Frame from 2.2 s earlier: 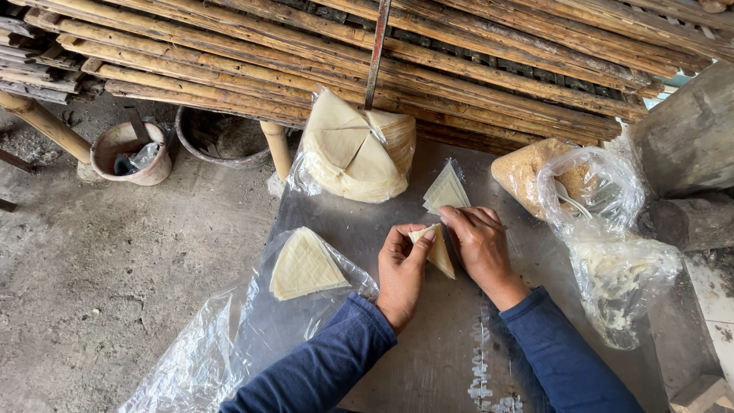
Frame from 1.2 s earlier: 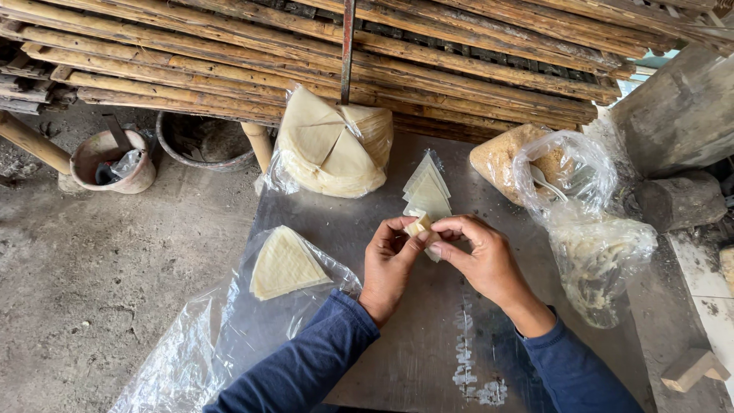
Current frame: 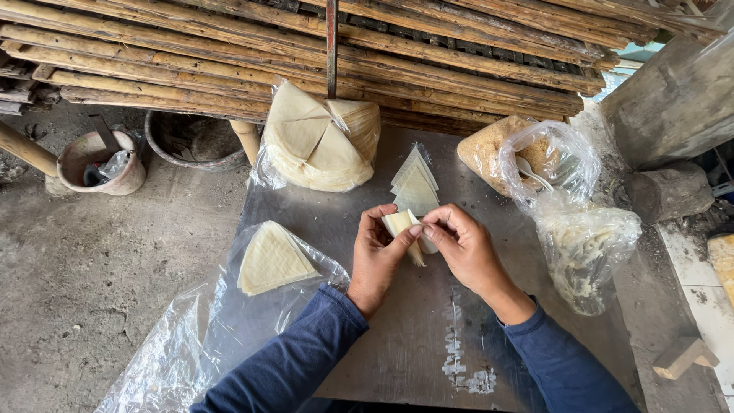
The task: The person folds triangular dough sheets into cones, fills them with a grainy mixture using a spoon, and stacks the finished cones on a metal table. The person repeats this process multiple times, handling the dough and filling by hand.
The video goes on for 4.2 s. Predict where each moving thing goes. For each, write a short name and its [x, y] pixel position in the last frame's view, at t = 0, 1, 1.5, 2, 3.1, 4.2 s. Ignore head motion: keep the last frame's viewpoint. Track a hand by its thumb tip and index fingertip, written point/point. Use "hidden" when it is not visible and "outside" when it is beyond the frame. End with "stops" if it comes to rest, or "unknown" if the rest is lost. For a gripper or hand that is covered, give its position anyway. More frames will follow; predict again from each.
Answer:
small stack of triangular dough sheets: [403, 227] [383, 221] [380, 221] [379, 218] [392, 211] [379, 218]
triangular dough sheet: hidden [461, 179] [414, 194] stops
left hand: [410, 228]/[395, 211] [378, 214]/[364, 203] [375, 212]/[361, 202] [373, 211]/[360, 201] [386, 215]/[382, 200] [367, 211]/[355, 199]
right hand: [426, 228]/[426, 222] [477, 175]/[474, 171] [426, 203]/[420, 191] [419, 217]/[411, 206] [403, 229]/[404, 211] [457, 182]/[454, 173]

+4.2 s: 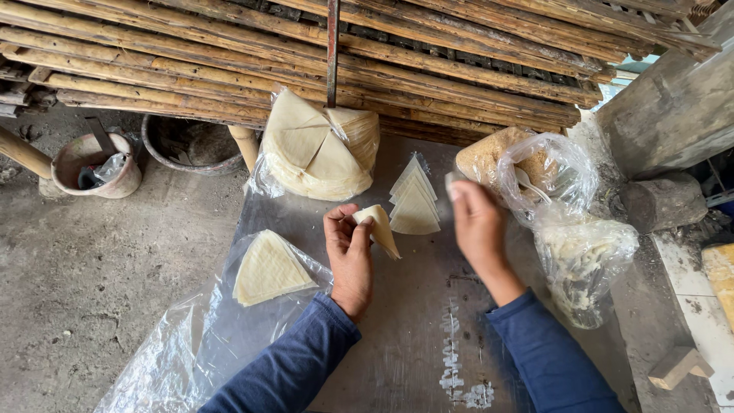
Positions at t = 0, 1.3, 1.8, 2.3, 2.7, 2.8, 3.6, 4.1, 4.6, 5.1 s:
small stack of triangular dough sheets: [378, 227] [387, 227] [401, 230] [399, 229] [399, 229] [397, 232] [376, 224] [376, 225] [375, 225] [393, 229]
triangular dough sheet: [454, 184] [418, 214] [418, 214] [418, 214] [418, 214] [418, 214] [418, 214] hidden hidden hidden
triangular dough sheet: hidden hidden hidden hidden hidden [415, 220] [431, 196] [413, 221] [413, 224] [413, 236]
left hand: [366, 220]/[354, 208] [374, 222]/[366, 209] [394, 229]/[388, 211] [398, 229]/[389, 213] [405, 233]/[394, 215] [403, 233]/[394, 216] [367, 216]/[358, 205] [369, 218]/[359, 208] [367, 217]/[357, 207] [393, 225]/[383, 213]
right hand: [457, 193]/[454, 183] [422, 227]/[421, 210] [415, 234]/[414, 223] [412, 237]/[413, 226] [418, 236]/[415, 231] [423, 233]/[419, 229] [435, 208]/[435, 200] [412, 246]/[405, 234] [410, 255]/[402, 242] [428, 230]/[428, 217]

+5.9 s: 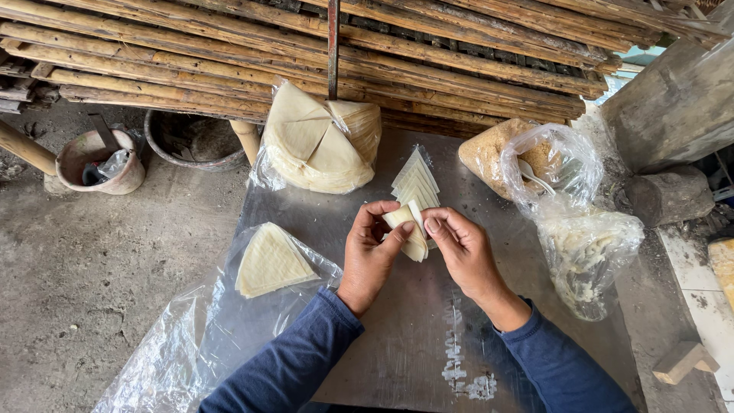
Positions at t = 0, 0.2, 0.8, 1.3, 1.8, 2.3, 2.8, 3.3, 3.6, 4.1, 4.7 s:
small stack of triangular dough sheets: [405, 227] [405, 228] [379, 211] [374, 216] [373, 214] [373, 215] [374, 215] [407, 223] stops
triangular dough sheet: [416, 215] [419, 212] [466, 188] [458, 209] [418, 221] [413, 224] [413, 226] [413, 246] [413, 246] [413, 246] hidden
left hand: [409, 227]/[398, 207] [409, 228]/[398, 208] [368, 210]/[358, 198] [367, 211]/[357, 197] [365, 209]/[355, 196] [365, 210]/[354, 197] [367, 210]/[357, 197] [396, 221]/[393, 204] [410, 231]/[402, 205] stops
right hand: [428, 222]/[418, 220] [425, 226]/[420, 222] [485, 181]/[483, 176] [467, 198]/[467, 198] [429, 215]/[430, 207] [411, 249]/[406, 234] [409, 255]/[405, 240] [431, 236]/[432, 213] [421, 236]/[422, 220] [422, 237]/[421, 227] [424, 237]/[421, 231]

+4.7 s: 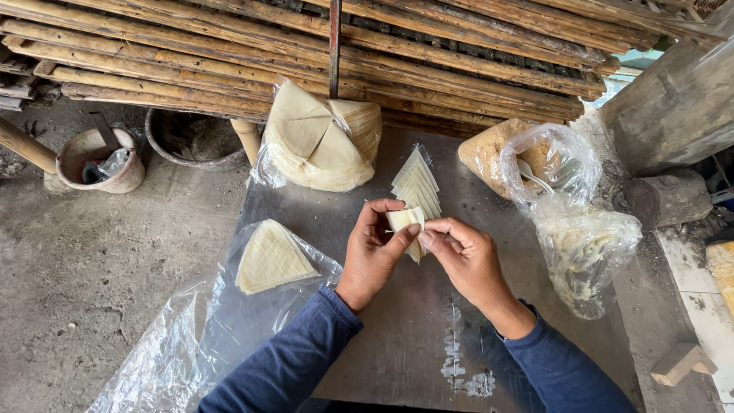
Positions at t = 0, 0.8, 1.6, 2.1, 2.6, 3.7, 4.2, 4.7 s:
small stack of triangular dough sheets: [406, 223] [409, 228] [366, 203] [370, 205] [391, 213] [374, 204] stops
triangular dough sheet: hidden [428, 225] [408, 230] [407, 235] [405, 246] [405, 246] hidden hidden
triangular dough sheet: hidden hidden hidden hidden hidden [442, 210] [407, 241] [408, 245]
left hand: [415, 230]/[402, 206] [412, 230]/[402, 209] [361, 200]/[348, 187] [366, 200]/[355, 188] [394, 214]/[381, 196] [369, 195]/[359, 184] stops
right hand: [426, 236]/[422, 230] [432, 225]/[428, 223] [410, 254]/[403, 239] [403, 268]/[397, 253] [426, 239]/[433, 219] [448, 218]/[446, 208] [410, 269]/[405, 255] [405, 275]/[400, 262]

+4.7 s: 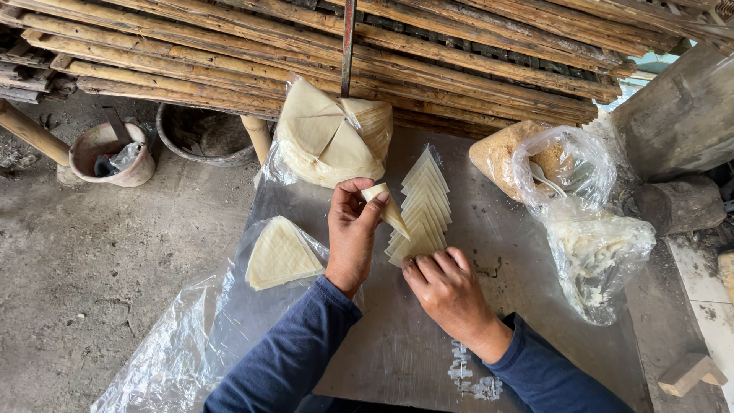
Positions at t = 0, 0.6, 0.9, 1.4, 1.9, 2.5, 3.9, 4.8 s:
small stack of triangular dough sheets: [385, 205] [422, 218] [429, 224] [414, 221] [380, 199] [383, 202] [424, 229] [393, 202]
triangular dough sheet: [417, 243] [417, 259] [417, 259] [417, 259] hidden hidden hidden hidden
triangular dough sheet: hidden hidden hidden [451, 220] [425, 235] [417, 249] [418, 265] [418, 265]
triangular dough sheet: hidden hidden hidden hidden hidden hidden [436, 221] [465, 213]
left hand: [382, 195]/[370, 183] [411, 214]/[410, 194] [428, 231]/[423, 201] [410, 217]/[402, 196] [374, 195]/[363, 181] [378, 196]/[367, 183] [427, 230]/[420, 209] [386, 196]/[379, 182]
right hand: [413, 274]/[408, 261] [449, 235]/[450, 215] [437, 240]/[440, 219] [469, 215]/[465, 211] [429, 244]/[427, 230] [413, 284]/[408, 269] [441, 238]/[438, 236] [482, 205]/[477, 203]

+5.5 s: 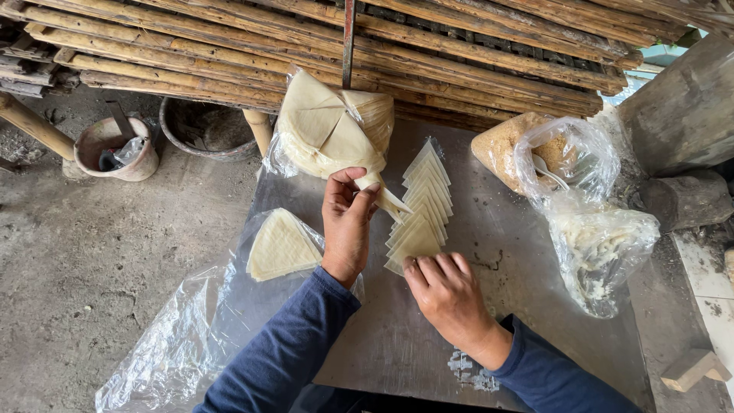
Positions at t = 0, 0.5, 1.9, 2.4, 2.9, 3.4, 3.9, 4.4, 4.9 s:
small stack of triangular dough sheets: [382, 195] [383, 194] [397, 205] [386, 205] [386, 206] [407, 215] [433, 219] [435, 233] [425, 227]
triangular dough sheet: [414, 247] [413, 255] [413, 266] hidden hidden hidden hidden hidden hidden
triangular dough sheet: hidden hidden [467, 202] [415, 257] [415, 265] [412, 280] stops
triangular dough sheet: hidden hidden hidden hidden hidden hidden hidden [439, 224] [455, 220]
left hand: [372, 186]/[363, 172] [375, 188]/[366, 174] [387, 195]/[378, 183] [382, 190]/[372, 180] [383, 191]/[374, 181] [405, 206]/[400, 192] [431, 234]/[430, 203] [436, 238]/[433, 208] [417, 222]/[414, 200]
right hand: [413, 276]/[410, 260] [406, 293]/[403, 277] [487, 201]/[483, 195] [420, 275]/[418, 263] [411, 294]/[409, 282] [422, 267]/[424, 256] [445, 238]/[449, 222] [447, 239]/[446, 232] [469, 219]/[464, 217]

